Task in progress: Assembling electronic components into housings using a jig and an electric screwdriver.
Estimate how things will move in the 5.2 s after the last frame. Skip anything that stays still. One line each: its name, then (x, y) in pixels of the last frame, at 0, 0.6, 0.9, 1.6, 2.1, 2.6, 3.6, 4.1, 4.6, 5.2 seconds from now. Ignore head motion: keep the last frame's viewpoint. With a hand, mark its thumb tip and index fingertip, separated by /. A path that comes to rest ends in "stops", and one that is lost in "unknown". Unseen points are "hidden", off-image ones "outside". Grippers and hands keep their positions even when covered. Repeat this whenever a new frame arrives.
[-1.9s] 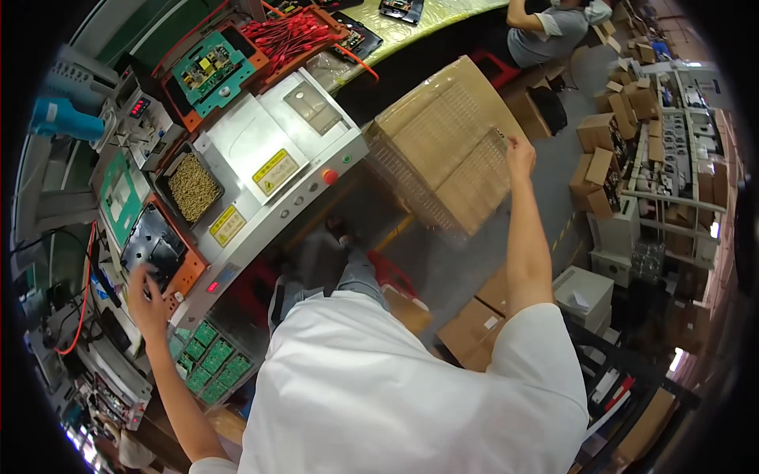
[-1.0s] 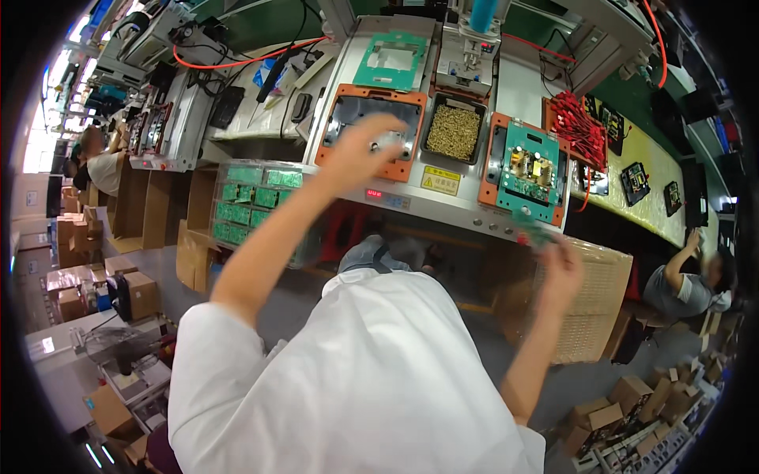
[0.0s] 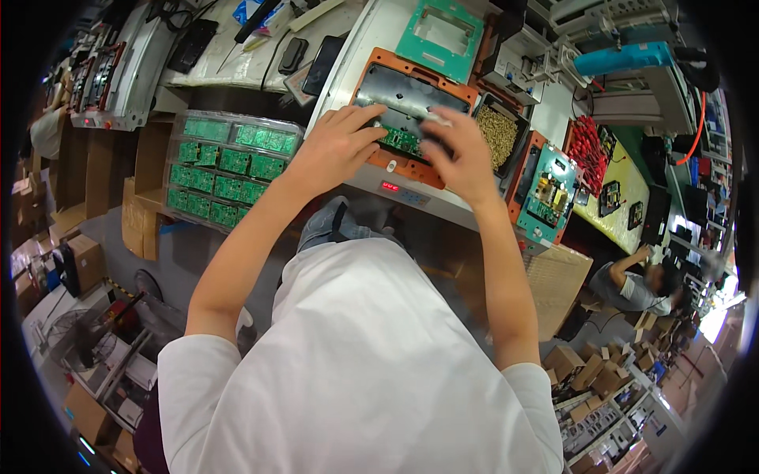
small green circuit board: (401, 140) (419, 69) stops
teal jig lid: (441, 38) (403, 108) (403, 93) (425, 55) stops
yellow power supply board: hidden hidden hidden (220, 148) (262, 110) (396, 117) (427, 49) stops
left hand: (373, 142)/(380, 132) (369, 128)/(349, 151) (384, 121)/(362, 132) (235, 151)/(215, 143) (250, 141)/(267, 132) (377, 148)/(382, 126) (290, 159)/(298, 167) (292, 180)/(280, 140) (291, 135)/(314, 126) (294, 144)/(303, 163)
right hand: (432, 137)/(436, 120) (442, 120)/(438, 107) (404, 139)/(411, 130) (508, 177)/(507, 172) (400, 196)/(411, 159) (412, 157)/(421, 133) (469, 185)/(473, 172) (505, 218)/(508, 213) (539, 226)/(544, 228) (530, 223)/(535, 225)

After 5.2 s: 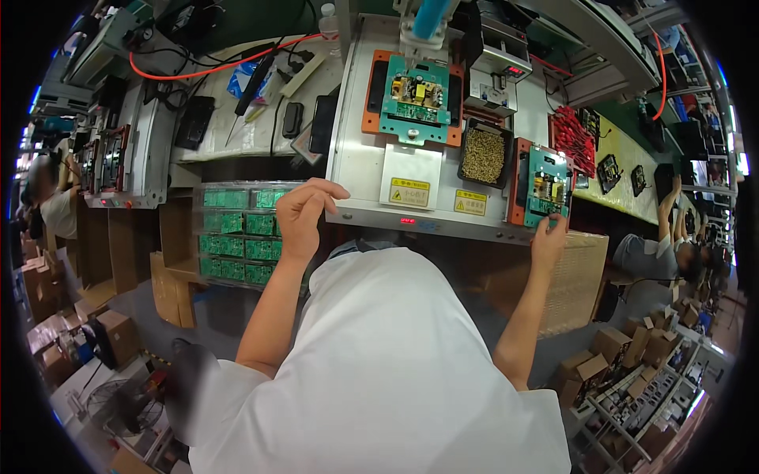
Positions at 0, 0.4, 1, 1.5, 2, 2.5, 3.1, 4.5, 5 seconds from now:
left hand: (320, 197)/(330, 213) (333, 194)/(341, 214) (318, 194)/(329, 221) (309, 188)/(318, 215) (393, 208)/(416, 217) (411, 234)/(430, 226) (399, 211)/(409, 207) (321, 173)/(323, 170) (321, 169)/(324, 167)
right hand: (547, 217)/(551, 217) (548, 217)/(553, 217) (540, 224)/(545, 224) (523, 243)/(518, 246) (458, 224)/(463, 209) (419, 226)/(416, 205) (417, 170)/(415, 172) (514, 77)/(507, 63) (496, 282)/(494, 277)

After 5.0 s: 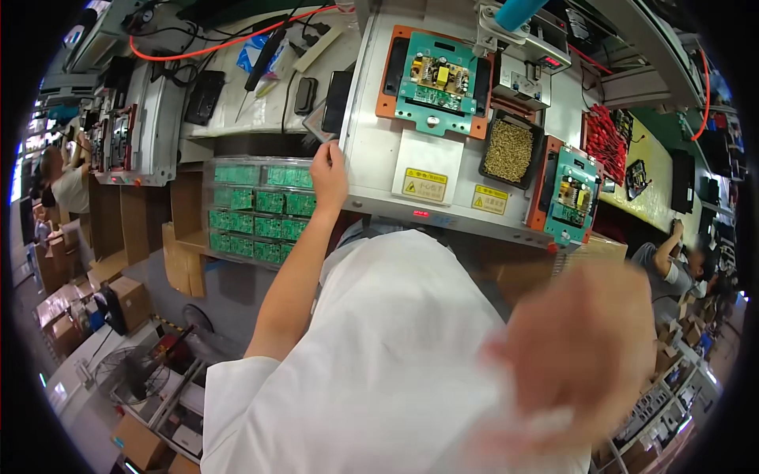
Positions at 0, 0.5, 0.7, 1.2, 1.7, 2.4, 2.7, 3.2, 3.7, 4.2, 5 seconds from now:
yellow power supply board: (440, 76) (440, 76) (440, 76) (440, 76) (440, 76) (440, 76) (440, 76) (437, 146) stops
left hand: (339, 143)/(343, 141) (313, 138)/(320, 143) (306, 136)/(313, 139) (304, 126)/(309, 132) (299, 171)/(293, 151) (318, 167)/(315, 162) (321, 159)/(314, 148) (425, 160)/(423, 135) (424, 172)/(422, 156) (424, 172)/(423, 157) (360, 177)/(348, 146)
right hand: (496, 317)/(494, 315) (489, 246)/(483, 254) (517, 245)/(506, 248) (518, 227)/(507, 233) (481, 215)/(475, 215) (479, 226)/(477, 229) (489, 214)/(489, 209) (455, 161)/(461, 137) (457, 178)/(460, 154) (460, 180)/(463, 154) (492, 179)/(499, 152)

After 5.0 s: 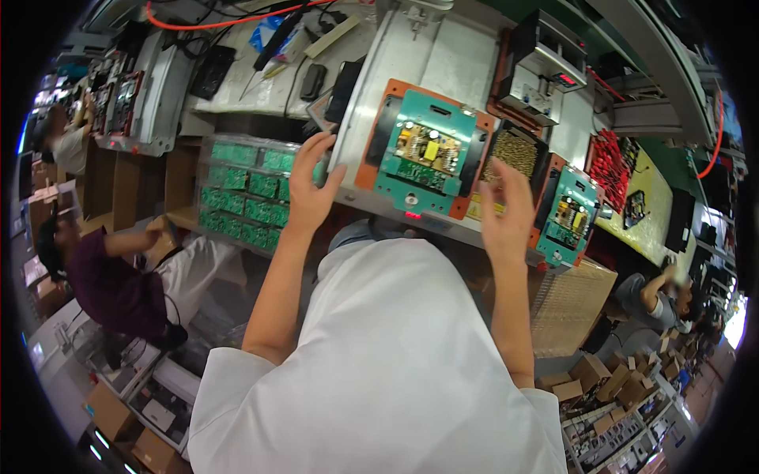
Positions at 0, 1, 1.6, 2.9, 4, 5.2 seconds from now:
teal jig lid: (569, 218) (569, 218) (569, 218) (570, 119) (610, 162) (610, 162)
black housing with circuit boards: (570, 217) (570, 217) (570, 217) (570, 217) (529, 262) (564, 267)
red wire lead: hidden hidden hidden hidden (549, 122) (514, 188)
left hand: (350, 173)/(341, 141) (301, 173)/(284, 144) (281, 157)/(269, 135) (289, 195)/(309, 208) (415, 237)/(406, 193) (478, 227)/(458, 190)
right hand: (480, 187)/(491, 161) (476, 220)/(481, 204) (516, 218)/(520, 215) (566, 135)/(574, 122) (546, 125)/(547, 120) (520, 194)/(516, 186)

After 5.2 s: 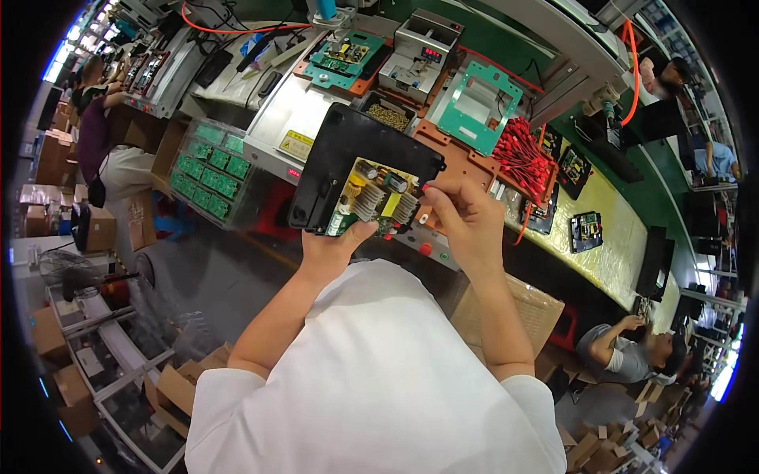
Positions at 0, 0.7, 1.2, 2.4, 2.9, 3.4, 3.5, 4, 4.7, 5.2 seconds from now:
black housing with circuit boards: (370, 178) (375, 207) (380, 215) (440, 225) (587, 282) (613, 260) (613, 260) hidden hidden hidden
left hand: (376, 220)/(360, 182) (397, 244)/(389, 212) (404, 245)/(400, 202) (352, 228)/(359, 236) (379, 242)/(379, 266) (382, 219)/(389, 247) (379, 213)/(389, 239) (346, 202)/(358, 225) (295, 177)/(312, 182) (289, 184)/(306, 189)
right hand: (431, 196)/(428, 189) (432, 194)/(432, 190) (435, 195)/(433, 191) (463, 251)/(461, 238) (587, 294)/(583, 287) (573, 256)/(572, 249) (573, 250)/(573, 240) (516, 246)/(514, 235) (505, 211)/(512, 209) (522, 154)/(531, 163)

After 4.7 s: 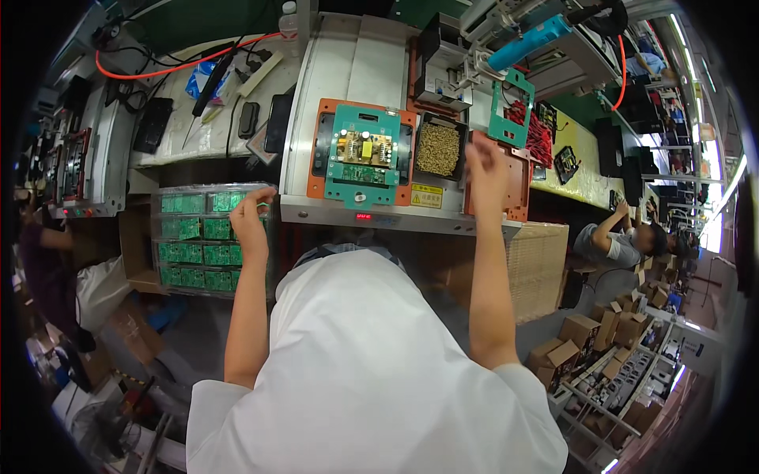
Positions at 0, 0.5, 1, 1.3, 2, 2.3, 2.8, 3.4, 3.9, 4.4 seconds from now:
black electric screwdriver: (212, 84) (212, 84) (212, 84) (212, 84) (226, 90) (215, 136) (403, 92) (477, 71) (396, 42) (387, 51)
left hand: (253, 195)/(271, 193) (252, 206)/(269, 202) (376, 210)/(375, 192) (355, 189)/(352, 178) (223, 121)/(221, 120) (235, 187)/(233, 186) (394, 172)/(396, 162) (336, 164)/(334, 160) (359, 165)/(357, 161) (361, 162)/(359, 158)
right hand: (467, 149)/(471, 144) (462, 89)/(472, 94) (384, 196)/(377, 209) (371, 183)/(359, 192) (373, 235)/(364, 224) (315, 183)/(314, 154) (439, 68)/(399, 40) (474, 47)/(492, 12) (379, 25)/outside (375, 45)/(397, 9)

